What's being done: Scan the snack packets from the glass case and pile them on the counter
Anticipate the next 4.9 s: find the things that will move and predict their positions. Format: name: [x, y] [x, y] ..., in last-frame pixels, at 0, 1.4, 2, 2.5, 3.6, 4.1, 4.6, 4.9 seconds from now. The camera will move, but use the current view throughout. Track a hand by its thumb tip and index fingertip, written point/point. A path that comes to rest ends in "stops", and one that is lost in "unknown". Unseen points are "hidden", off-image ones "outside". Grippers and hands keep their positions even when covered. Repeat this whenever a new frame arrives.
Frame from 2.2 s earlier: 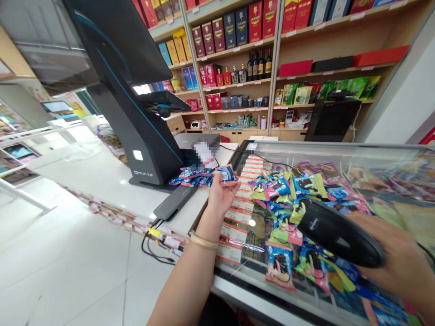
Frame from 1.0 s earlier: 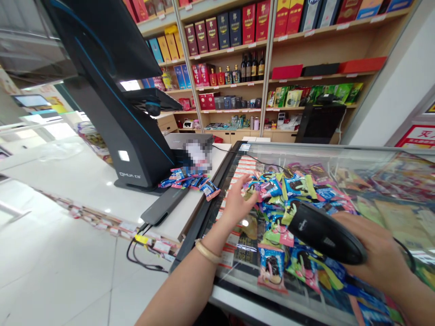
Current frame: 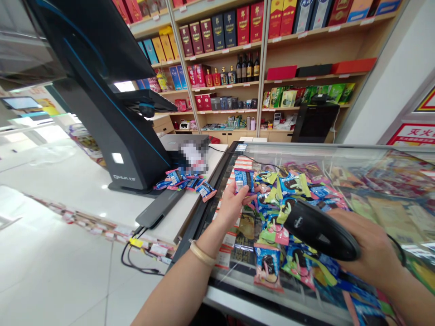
black handheld barcode scanner: [320, 229] [321, 230] [330, 224] [328, 222] [317, 227] [320, 227] [323, 227] [325, 223]
blue and pink snack packet: [243, 180] [202, 172] [198, 186] [195, 196] stops
blue and green snack packet: hidden [247, 192] [247, 192] [250, 191] [245, 184] [244, 182] [188, 176] [188, 181]
left hand: [252, 186]/[249, 181] [208, 177]/[202, 165] [204, 183]/[196, 174] [252, 200]/[250, 182] [253, 194]/[243, 172] [243, 183]/[241, 172] [191, 185]/[184, 173] [193, 183]/[186, 174]
right hand: [327, 235]/[315, 223] [328, 235]/[317, 222] [333, 229]/[326, 219] [333, 226]/[326, 218] [323, 233]/[312, 221] [326, 232]/[316, 223] [328, 234]/[319, 224] [329, 230]/[323, 218]

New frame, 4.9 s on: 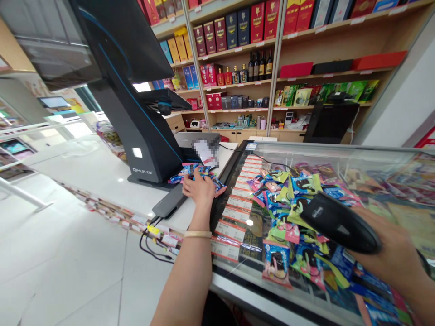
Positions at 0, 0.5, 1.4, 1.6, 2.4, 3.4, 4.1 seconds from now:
black handheld barcode scanner: [338, 224] [349, 214] [349, 214] [350, 216] [340, 230] [335, 226] [334, 225]
blue and pink cookie packet: [277, 264] [277, 264] [269, 236] [272, 214] [262, 262] [257, 181] [258, 183]
left hand: [204, 178]/[197, 169] [235, 179]/[233, 173] [263, 249]/[274, 231] [268, 221]/[270, 199] [252, 284]/[254, 253] [262, 192]/[250, 187] [262, 194]/[250, 190]
right hand: [342, 231]/[336, 218] [345, 221]/[342, 212] [347, 220]/[343, 213] [348, 221]/[344, 214] [341, 234]/[330, 223] [336, 232]/[327, 225] [339, 230]/[330, 225]

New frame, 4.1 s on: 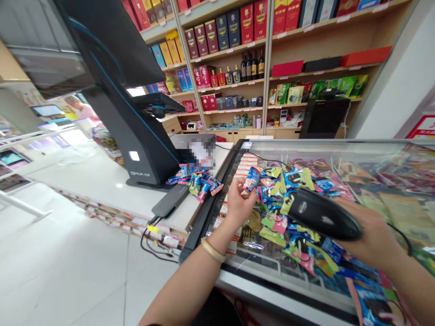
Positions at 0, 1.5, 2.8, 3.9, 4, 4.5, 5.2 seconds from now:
black handheld barcode scanner: [324, 215] [344, 197] [327, 209] [332, 210] [331, 210] [329, 209] [347, 195]
blue and pink cookie packet: [251, 179] [171, 187] stops
blue and green snack packet: hidden [268, 180] [259, 181] [206, 167] [203, 167] [201, 170] [198, 175]
left hand: [257, 190]/[245, 186] [267, 181]/[270, 169] [250, 172]/[267, 178] [209, 171]/[201, 161] [203, 173]/[197, 163] [205, 173]/[199, 163] [309, 228]/[304, 186]
right hand: [328, 219]/[320, 215] [340, 204]/[339, 194] [329, 216]/[322, 207] [335, 216]/[327, 205] [335, 216]/[328, 204] [332, 214]/[328, 205] [341, 202]/[342, 196]

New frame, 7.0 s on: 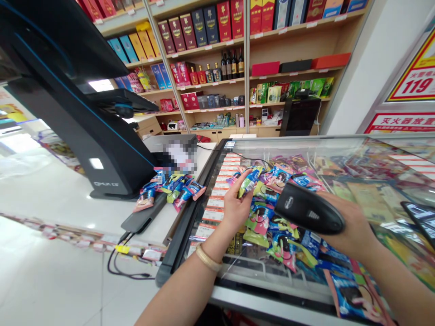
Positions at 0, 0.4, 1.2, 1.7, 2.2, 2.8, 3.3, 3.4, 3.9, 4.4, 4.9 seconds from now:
black handheld barcode scanner: [309, 209] [312, 209] [314, 207] [316, 198] [313, 196] [311, 202] [305, 207] [304, 207] [302, 207] [306, 206] [307, 206]
blue and green snack packet: [250, 181] [248, 181] [183, 183] [147, 183] [147, 183] [147, 183] [147, 183] [147, 183] [147, 183] [147, 183] hidden
blue and pink snack packet: hidden hidden [235, 181] [235, 181] [235, 181] [228, 179] [238, 180] [240, 181] [245, 185] [225, 174] [153, 166]
left hand: [254, 187]/[254, 172] [252, 186]/[250, 170] [165, 174]/[158, 165] [188, 164]/[185, 152] [252, 203]/[254, 184] [222, 173]/[229, 180] [230, 177]/[241, 181] [235, 178]/[243, 182] [243, 183]/[248, 181] [230, 176]/[230, 170] [157, 167]/[153, 160]
right hand: [307, 217]/[303, 209] [310, 216]/[304, 203] [315, 213]/[312, 203] [312, 206]/[312, 197] [311, 203]/[307, 197] [310, 207]/[307, 202] [309, 210]/[302, 205] [308, 211]/[301, 205] [307, 211]/[300, 207] [310, 213]/[302, 204] [312, 212]/[303, 201]

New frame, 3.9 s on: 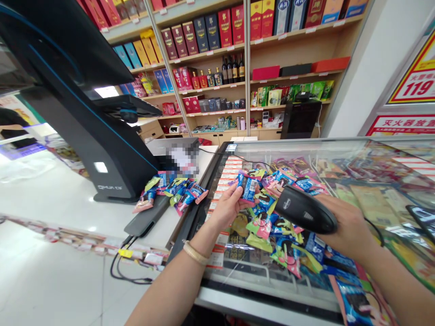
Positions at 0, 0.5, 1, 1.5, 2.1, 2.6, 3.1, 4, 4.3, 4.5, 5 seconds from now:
black handheld barcode scanner: [305, 211] [309, 210] [310, 210] [314, 199] [313, 200] [311, 204] [306, 212] [301, 218] [306, 216] [306, 214] [307, 210]
blue and pink snack packet: [248, 188] [228, 178] [157, 169] [150, 176] [150, 176] [150, 176] [150, 176] [150, 176] [150, 176] [150, 176] hidden
blue and green snack packet: hidden hidden hidden hidden [253, 188] [244, 186] [240, 186] [247, 190] [236, 181] [193, 165] [158, 173]
left hand: [245, 186]/[251, 184] [232, 179]/[232, 173] [160, 170]/[156, 164] [192, 170]/[191, 161] [255, 207]/[270, 195] [246, 191]/[250, 185] [246, 193]/[241, 181] [249, 198]/[249, 185] [235, 186]/[236, 174] [194, 173]/[192, 160] [159, 176]/[154, 167]
right hand: [310, 215]/[304, 211] [314, 217]/[305, 208] [315, 216]/[307, 205] [315, 207]/[311, 199] [312, 206]/[310, 201] [312, 209]/[309, 204] [311, 217]/[302, 208] [307, 222]/[299, 216] [311, 220]/[300, 211] [312, 219]/[299, 208] [312, 215]/[305, 207]

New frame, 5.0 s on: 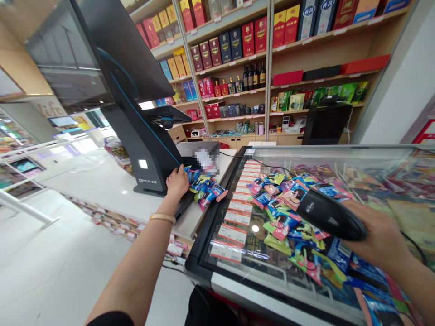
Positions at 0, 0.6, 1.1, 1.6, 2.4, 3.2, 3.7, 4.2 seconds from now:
black handheld barcode scanner: [330, 216] [333, 210] [330, 211] [327, 221] [323, 224] [331, 223] [327, 219] [331, 216]
blue and pink snack packet: hidden hidden [278, 208] [260, 191] [262, 192] [201, 165] [186, 167] hidden
left hand: [185, 174]/[182, 166] [262, 204]/[262, 189] [276, 214]/[279, 204] [261, 192]/[265, 186] [274, 207]/[259, 178] [205, 169]/[198, 156] [184, 169]/[185, 162] [223, 170]/[224, 159]
right hand: [336, 222]/[328, 212] [337, 216]/[332, 210] [336, 217]/[328, 209] [333, 226]/[323, 218] [330, 229]/[320, 222] [336, 228]/[328, 221] [334, 224]/[324, 217] [337, 221]/[328, 213]

